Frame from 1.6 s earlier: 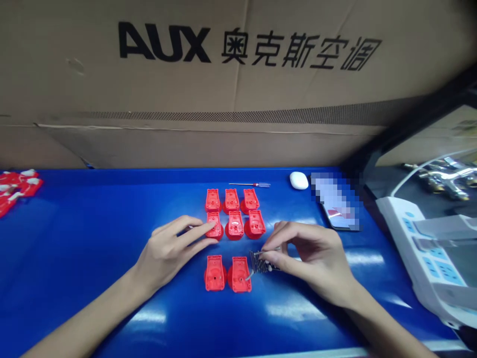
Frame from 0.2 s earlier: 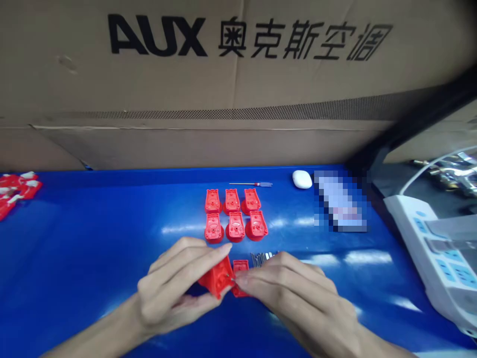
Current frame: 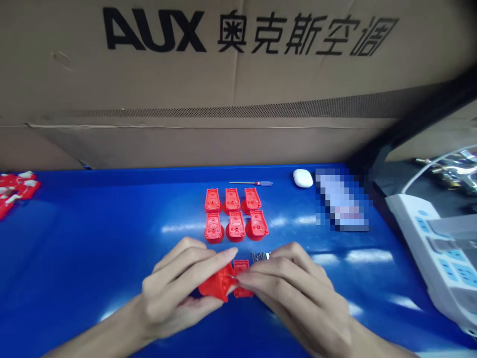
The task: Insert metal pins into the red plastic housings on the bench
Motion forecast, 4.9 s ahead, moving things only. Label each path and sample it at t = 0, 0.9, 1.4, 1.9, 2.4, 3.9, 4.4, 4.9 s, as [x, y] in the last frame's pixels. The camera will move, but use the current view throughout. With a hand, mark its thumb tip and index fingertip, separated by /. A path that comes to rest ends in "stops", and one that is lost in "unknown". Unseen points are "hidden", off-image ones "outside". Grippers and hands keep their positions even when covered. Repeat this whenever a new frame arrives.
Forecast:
red plastic housing: [218, 282] [218, 287] [222, 288] [226, 291] [217, 271] [215, 275] stops
red plastic housing: [242, 278] [242, 278] [242, 278] [242, 278] [242, 278] [249, 275] [263, 295] [251, 273]
metal pin: [233, 277] hidden hidden hidden [230, 280] [218, 277] hidden hidden
metal pin: [252, 283] [252, 283] [252, 283] [252, 283] [252, 283] [271, 280] hidden hidden
left hand: [227, 277]/[235, 252] [226, 280]/[235, 258] [226, 292]/[235, 265] [230, 297]/[237, 275] [222, 280]/[224, 249] [221, 304]/[222, 252] [261, 318]/[253, 274] [266, 304]/[247, 263]
right hand: [261, 290]/[240, 279] [251, 287]/[237, 278] [245, 285]/[243, 281] [243, 288]/[250, 290] [254, 291]/[250, 268] [253, 292]/[252, 254] [275, 309]/[284, 291] [273, 293]/[275, 281]

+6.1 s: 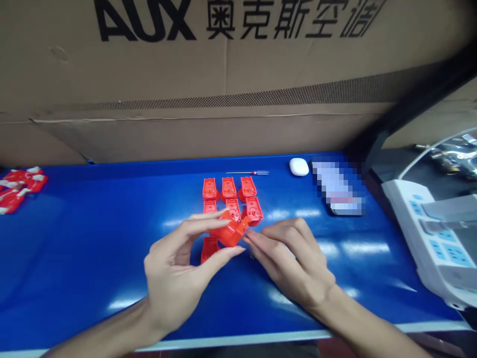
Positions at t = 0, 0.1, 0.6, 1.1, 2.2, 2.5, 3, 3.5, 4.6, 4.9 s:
left hand: [234, 250]/[223, 226] [235, 251]/[224, 227] [234, 252]/[223, 225] [234, 254]/[229, 235] [237, 253]/[229, 236] [234, 247]/[227, 233] [231, 245]/[221, 223] stops
right hand: [256, 247]/[247, 239] [257, 249]/[246, 238] [252, 242]/[249, 240] [252, 244]/[248, 248] [253, 238]/[251, 254] [249, 237]/[246, 250] [251, 240]/[246, 244] [253, 237]/[249, 252] [246, 240]/[242, 237] [249, 237]/[244, 233]

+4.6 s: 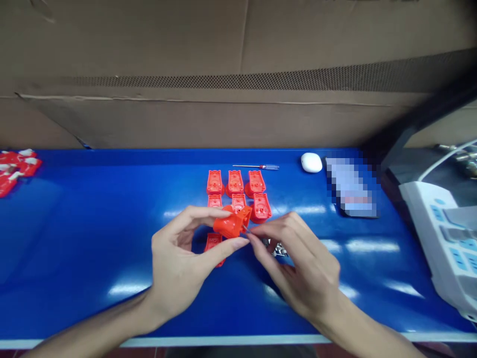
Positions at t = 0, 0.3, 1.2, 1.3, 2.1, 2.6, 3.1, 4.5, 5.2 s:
red plastic housing: [233, 223] [234, 223] [238, 229] [238, 230] [244, 235] [241, 246] stops
metal pin: [245, 234] [249, 230] [252, 232] [252, 233] [258, 248] [250, 249] [247, 249] stops
left hand: [242, 241]/[225, 217] [244, 243]/[226, 217] [247, 248]/[232, 223] [247, 248]/[232, 223] [247, 255]/[236, 227] [223, 266]/[223, 227] [214, 265]/[217, 232] [214, 254]/[216, 224] [214, 257]/[216, 227]
right hand: [255, 239]/[252, 237] [258, 236]/[255, 232] [257, 231]/[264, 250] [257, 232]/[264, 253] [251, 253]/[258, 218] [244, 261]/[246, 234] [242, 263]/[246, 236] [246, 266]/[246, 229] [271, 254]/[267, 249]

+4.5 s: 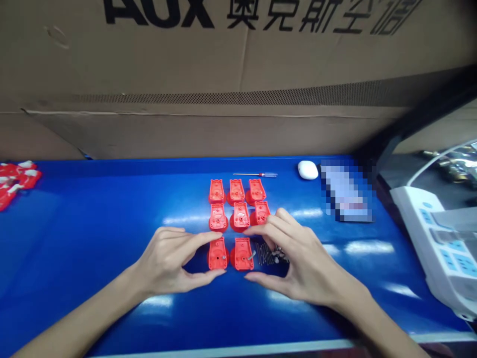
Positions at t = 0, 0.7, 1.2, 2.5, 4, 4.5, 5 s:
small white-capped metal pin: hidden hidden hidden [290, 255] [245, 328] [250, 301] [254, 280]
small white-capped metal pin: hidden hidden hidden hidden [238, 320] [225, 303] [214, 288]
left hand: [220, 265]/[221, 235] [219, 267]/[222, 237] [218, 268]/[219, 238] [215, 264]/[219, 234] [237, 327]/[256, 288] unknown
right hand: [252, 276]/[250, 239] [275, 263]/[271, 258] [290, 257]/[287, 243] [296, 259]/[297, 259] [257, 336]/[246, 324] unknown

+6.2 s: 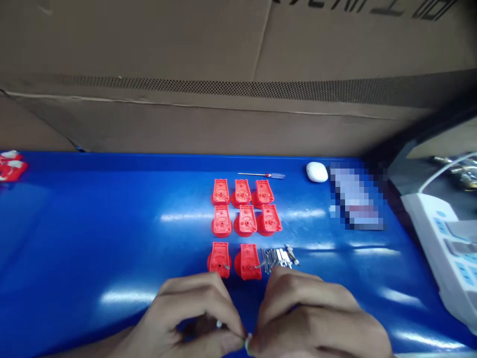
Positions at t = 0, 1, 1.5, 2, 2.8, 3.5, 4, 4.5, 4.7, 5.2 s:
small white-capped metal pin: hidden [267, 255] [264, 258] [263, 265] [267, 253] [267, 268] [266, 272] [265, 256] [266, 256] [265, 275]
small white-capped metal pin: [219, 324] [201, 266] [202, 268] [201, 266] hidden hidden hidden [183, 247] hidden hidden
left hand: [239, 329]/[240, 344] [213, 267]/[215, 270] [217, 269]/[219, 272] [218, 265]/[223, 264] [215, 265]/[218, 260] [204, 253]/[210, 250] [200, 246]/[209, 244] [206, 252]/[204, 262] [223, 275]/[220, 254] [254, 282]/[251, 251]

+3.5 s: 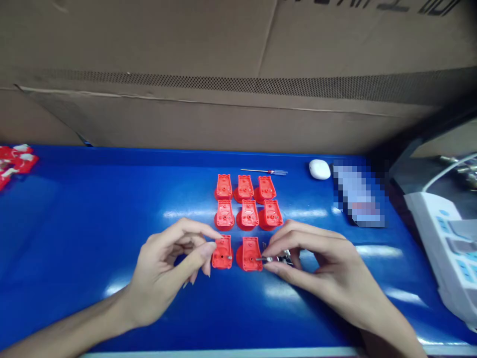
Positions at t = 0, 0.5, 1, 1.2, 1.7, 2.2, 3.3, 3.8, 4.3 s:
small white-capped metal pin: [268, 259] [267, 262] [267, 248] [268, 248] [266, 265] [266, 269] [262, 277] [267, 264] [267, 249]
left hand: [208, 243]/[213, 240] [205, 236]/[212, 235] [210, 241]/[207, 251] [226, 264]/[224, 245] [255, 273]/[253, 243] [255, 257]/[256, 248] [256, 258]/[258, 263] [257, 261]/[257, 259] [252, 269]/[251, 232]
right hand: [268, 267]/[266, 263] [269, 271]/[265, 266] [268, 254]/[261, 242] [267, 252]/[262, 243] [269, 274]/[264, 270] [277, 276]/[264, 271] [271, 280]/[263, 284] [269, 272]/[262, 264] [266, 266]/[261, 244]

